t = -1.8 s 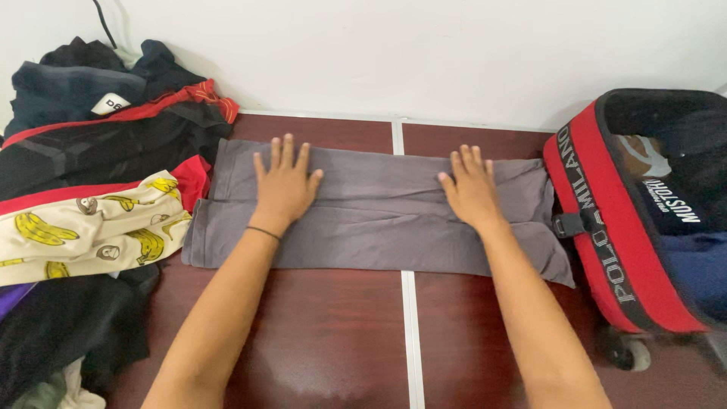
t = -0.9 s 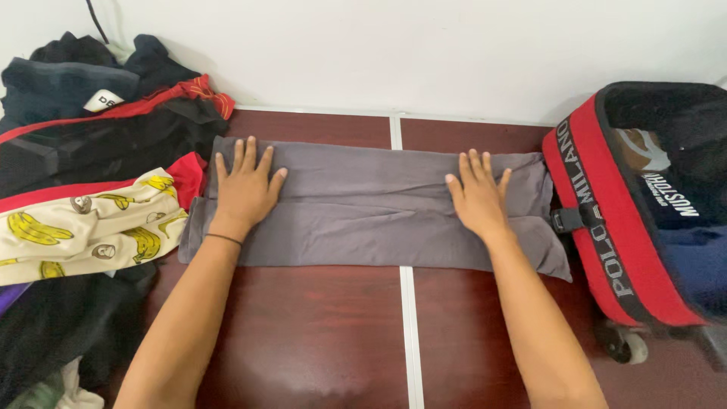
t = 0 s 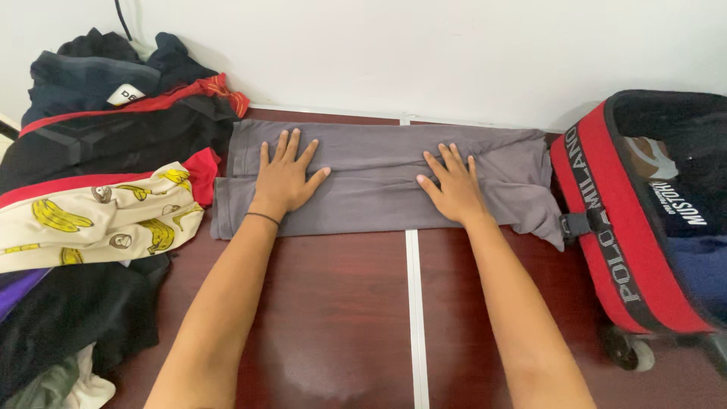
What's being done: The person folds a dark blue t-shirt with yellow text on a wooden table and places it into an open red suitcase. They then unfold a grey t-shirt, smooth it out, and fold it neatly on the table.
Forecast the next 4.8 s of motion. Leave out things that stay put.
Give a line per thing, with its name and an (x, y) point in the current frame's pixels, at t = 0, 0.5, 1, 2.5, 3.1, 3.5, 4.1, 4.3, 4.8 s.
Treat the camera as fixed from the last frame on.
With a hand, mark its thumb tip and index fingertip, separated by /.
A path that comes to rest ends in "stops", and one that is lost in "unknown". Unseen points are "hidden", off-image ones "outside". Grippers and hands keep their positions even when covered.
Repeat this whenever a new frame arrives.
grey t-shirt: (384, 178) (383, 182) (384, 184) (385, 181) (389, 192) (390, 191) (388, 188) (388, 190) (393, 202)
left hand: (327, 171)/(313, 140) (298, 180)/(287, 147) (313, 172)/(301, 146) (329, 197)/(317, 164) (327, 215)/(316, 187) (250, 176)/(242, 155) (251, 177)/(241, 169) (248, 178)/(235, 154) (237, 174)/(224, 143)
right hand: (420, 178)/(427, 153) (475, 194)/(488, 169) (471, 184)/(485, 158) (431, 170)/(440, 147) (423, 169)/(435, 143) (268, 268)/(285, 240) (270, 271)/(273, 244) (279, 266)/(272, 247) (277, 273)/(262, 256)

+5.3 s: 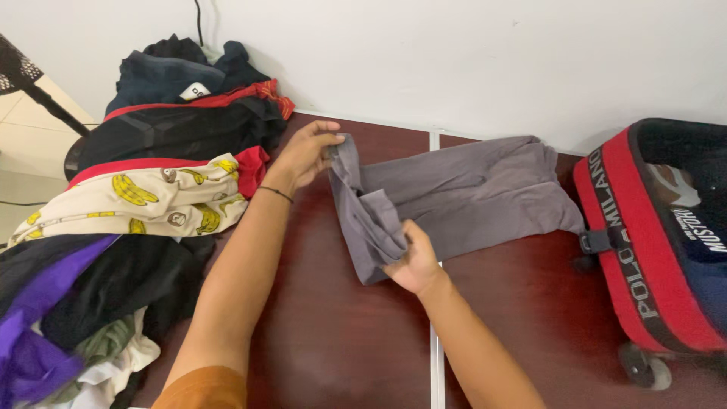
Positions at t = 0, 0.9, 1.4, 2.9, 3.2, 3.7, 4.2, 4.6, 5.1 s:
grey t-shirt: (443, 202) (463, 203) (464, 204) (466, 203) (463, 203) (460, 227) (458, 228) (434, 222) (439, 227)
left hand: (338, 139)/(336, 128) (438, 144)/(430, 139) (446, 184)/(454, 178) (430, 161)/(426, 145) (419, 166)/(410, 157) (410, 207)/(397, 198) (434, 185)/(422, 177) (395, 188)/(384, 180) (408, 179)/(398, 169)
right hand: (396, 223)/(370, 218) (456, 225)/(458, 220) (460, 230)/(484, 211) (474, 218)/(489, 203) (465, 221)/(485, 203) (486, 229)/(490, 208) (479, 215)/(494, 202) (453, 204)/(460, 186) (458, 214)/(468, 196)

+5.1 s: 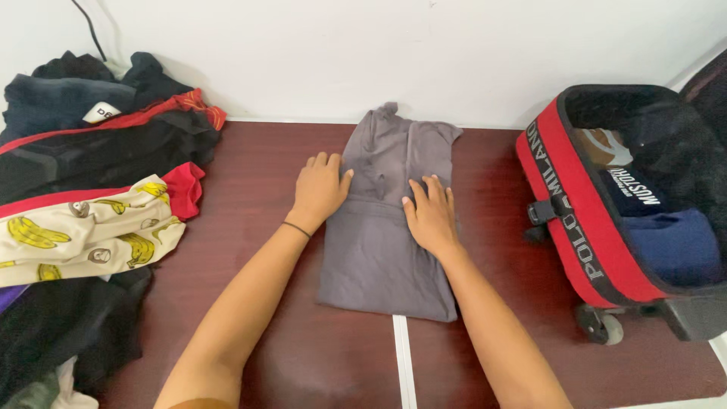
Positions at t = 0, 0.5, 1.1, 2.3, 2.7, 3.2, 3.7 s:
grey t-shirt: (389, 217) (390, 214) (382, 222) (383, 222) (378, 211) (378, 208) (372, 216)
left hand: (350, 173)/(339, 164) (358, 142)/(347, 140) (331, 146)/(316, 137) (369, 200)/(349, 173) (366, 190)/(349, 157) (372, 244)/(363, 211) (352, 277)/(333, 234)
right hand: (405, 201)/(413, 181) (404, 178)/(417, 158) (388, 184)/(395, 164) (402, 187)/(404, 169) (396, 181)/(401, 163) (400, 244)/(410, 216) (423, 240)/(438, 213)

